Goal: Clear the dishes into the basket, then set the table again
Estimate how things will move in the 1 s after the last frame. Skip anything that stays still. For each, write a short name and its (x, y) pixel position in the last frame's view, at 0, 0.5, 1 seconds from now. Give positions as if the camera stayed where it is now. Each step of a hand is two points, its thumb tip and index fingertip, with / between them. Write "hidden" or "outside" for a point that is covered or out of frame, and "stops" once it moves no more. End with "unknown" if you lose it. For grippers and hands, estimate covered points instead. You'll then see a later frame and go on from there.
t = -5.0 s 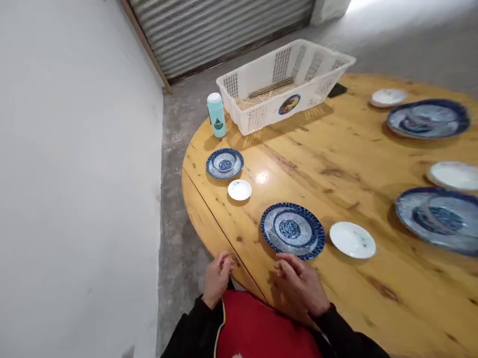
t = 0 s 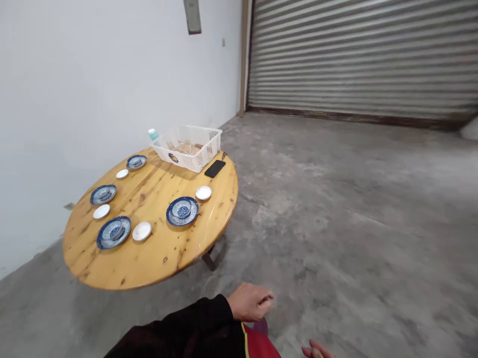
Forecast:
left hand: (267, 303)/(273, 305) (264, 265)/(268, 265) (237, 219)/(241, 221)

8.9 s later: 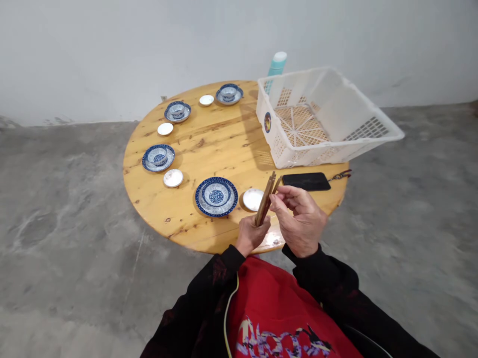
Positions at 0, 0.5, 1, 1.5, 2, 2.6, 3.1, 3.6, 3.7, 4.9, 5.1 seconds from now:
bundle of wooden chopsticks: (264, 202) (265, 202) (267, 205) (267, 208) (267, 210) (265, 215) (249, 220) (226, 220) (229, 221) (240, 220) (239, 216)
pair of wooden chopsticks: hidden hidden hidden hidden hidden hidden (277, 215) (294, 207) (292, 210) (290, 207) (288, 207)
left hand: (270, 218)/(264, 230) (258, 218)/(256, 226) (258, 221)/(256, 229) (260, 223)/(258, 230) (254, 227)/(250, 228) (266, 233)/(261, 247) (257, 229)/(258, 246) (235, 226)/(236, 239) (238, 228)/(239, 242) (247, 232)/(248, 245) (249, 229)/(249, 232)
right hand: (271, 195)/(276, 191) (275, 193)/(281, 193) (277, 198)/(283, 198) (276, 198)/(280, 198) (277, 203)/(280, 204) (278, 204)/(280, 207) (292, 193)/(297, 193) (316, 199)/(313, 197) (306, 204)/(302, 203) (305, 199)/(302, 198) (306, 193)/(306, 194)

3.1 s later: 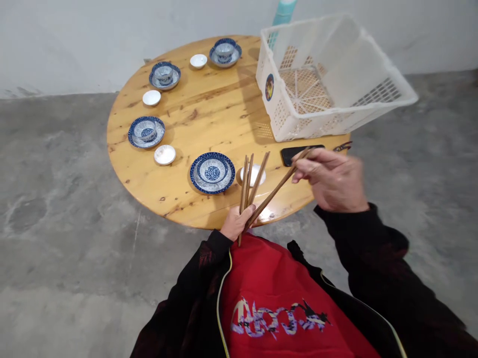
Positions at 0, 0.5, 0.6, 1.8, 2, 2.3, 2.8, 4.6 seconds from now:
bundle of wooden chopsticks: (246, 195) (221, 197) (224, 198) (236, 195) (235, 192) (233, 195) (248, 201) hidden
pair of wooden chopsticks: (278, 187) (295, 178) (292, 181) (289, 180) (287, 179) (271, 180) (259, 178) (250, 175)
left hand: (254, 203)/(254, 221) (231, 202)/(232, 215) (234, 204)/(234, 217) (243, 207)/(244, 220) (245, 204)/(245, 207) (244, 206)/(244, 208) (263, 209)/(265, 217) unknown
right hand: (297, 161)/(301, 162) (321, 167)/(317, 166) (308, 174)/(303, 173) (307, 170)/(303, 169) (308, 163)/(307, 164) (289, 155)/(292, 159) (254, 155)/(262, 155) (277, 157)/(278, 161)

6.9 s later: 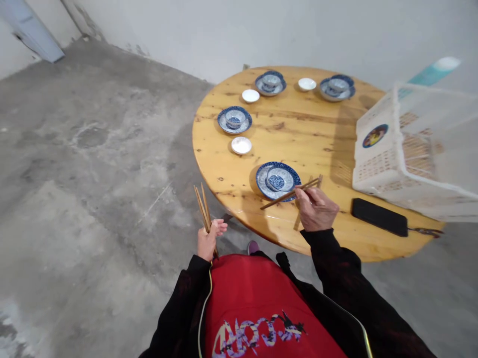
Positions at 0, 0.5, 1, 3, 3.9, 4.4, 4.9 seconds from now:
bundle of wooden chopsticks: (205, 217) (178, 221) (196, 176) (209, 135) (183, 116) (163, 105) (161, 89)
pair of wooden chopsticks: (291, 194) (280, 191) (230, 164) (236, 145) stops
pair of wooden chopsticks: hidden hidden hidden hidden (190, 105) (166, 94) (199, 60)
left hand: (216, 219)/(222, 222) (188, 221)/(195, 223) (202, 178)/(207, 188) (207, 139)/(206, 148) (181, 114)/(189, 133) (162, 102)/(173, 118) (162, 85)/(172, 98)
right hand: (296, 190)/(293, 192) (288, 185)/(287, 186) (241, 152)/(242, 156) (259, 138)/(256, 144) (184, 94)/(186, 104) (166, 86)/(168, 97) (196, 57)/(199, 63)

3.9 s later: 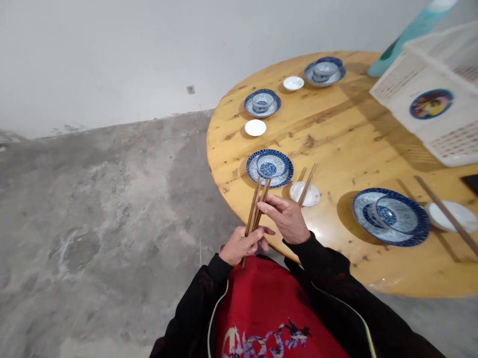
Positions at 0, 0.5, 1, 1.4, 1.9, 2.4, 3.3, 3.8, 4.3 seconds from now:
bundle of wooden chopsticks: (252, 219) (208, 217) (177, 189) (158, 171) (161, 148) (168, 136) (191, 131) (220, 121) (230, 126)
pair of wooden chopsticks: (261, 205) (218, 210) (234, 143) (224, 121) (222, 129) (222, 129) (220, 129) (224, 121) (231, 115)
left hand: (265, 229)/(275, 235) (216, 221)/(230, 222) (182, 187)/(197, 190) (164, 169)/(177, 176) (165, 148)/(175, 157) (170, 138)/(180, 149) (187, 135)/(194, 146) (216, 127)/(224, 133) (226, 127)/(232, 139)
right hand: (258, 203)/(255, 206) (215, 202)/(219, 209) (227, 142)/(229, 144) (223, 118)/(223, 126) (223, 123)/(224, 129) (223, 124)/(225, 129) (225, 123)/(226, 128) (226, 118)/(224, 123) (231, 114)/(227, 119)

